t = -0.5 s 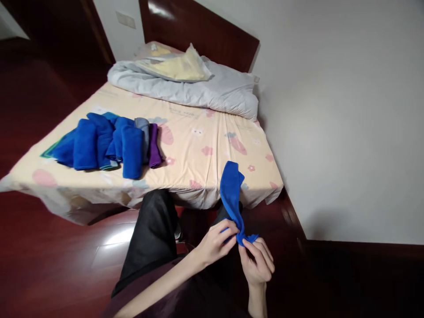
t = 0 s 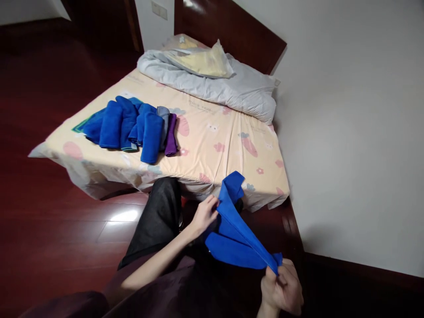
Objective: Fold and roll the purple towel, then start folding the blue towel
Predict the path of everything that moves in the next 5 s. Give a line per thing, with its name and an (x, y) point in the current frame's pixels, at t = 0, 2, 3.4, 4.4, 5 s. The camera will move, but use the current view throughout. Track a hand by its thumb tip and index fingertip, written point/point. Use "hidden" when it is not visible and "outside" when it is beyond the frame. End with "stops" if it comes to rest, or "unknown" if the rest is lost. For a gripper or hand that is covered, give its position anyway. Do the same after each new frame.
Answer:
blue towel: (237, 230) (232, 220) (237, 141) (229, 160) (233, 161)
left hand: (215, 209)/(216, 209) (131, 175)/(139, 175) (185, 99)/(184, 100) (174, 163)/(175, 165) (216, 160)/(216, 153)
right hand: (272, 257)/(271, 273) (297, 235)/(299, 233) (300, 159)/(299, 155) (266, 187)/(263, 185) (216, 160)/(215, 152)

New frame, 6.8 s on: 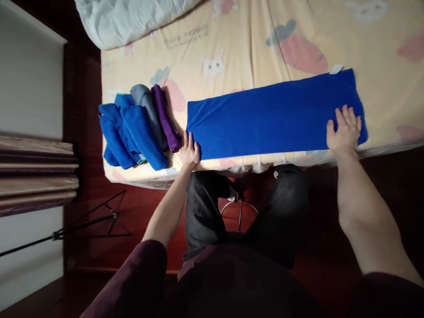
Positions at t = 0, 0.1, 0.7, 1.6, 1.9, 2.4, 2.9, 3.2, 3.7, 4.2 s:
left hand: (196, 144)/(189, 133) (195, 145)/(188, 135) (272, 155)/(276, 135) (201, 116)/(194, 107) (213, 143)/(214, 131) stops
right hand: (332, 122)/(336, 108) (331, 122)/(336, 108) (330, 119)/(336, 109) (331, 121)/(337, 109) (334, 124)/(337, 110) (233, 129)/(225, 113) (314, 91)/(321, 78) (328, 82)/(337, 71) (351, 73)/(364, 69) (272, 152)/(269, 150)

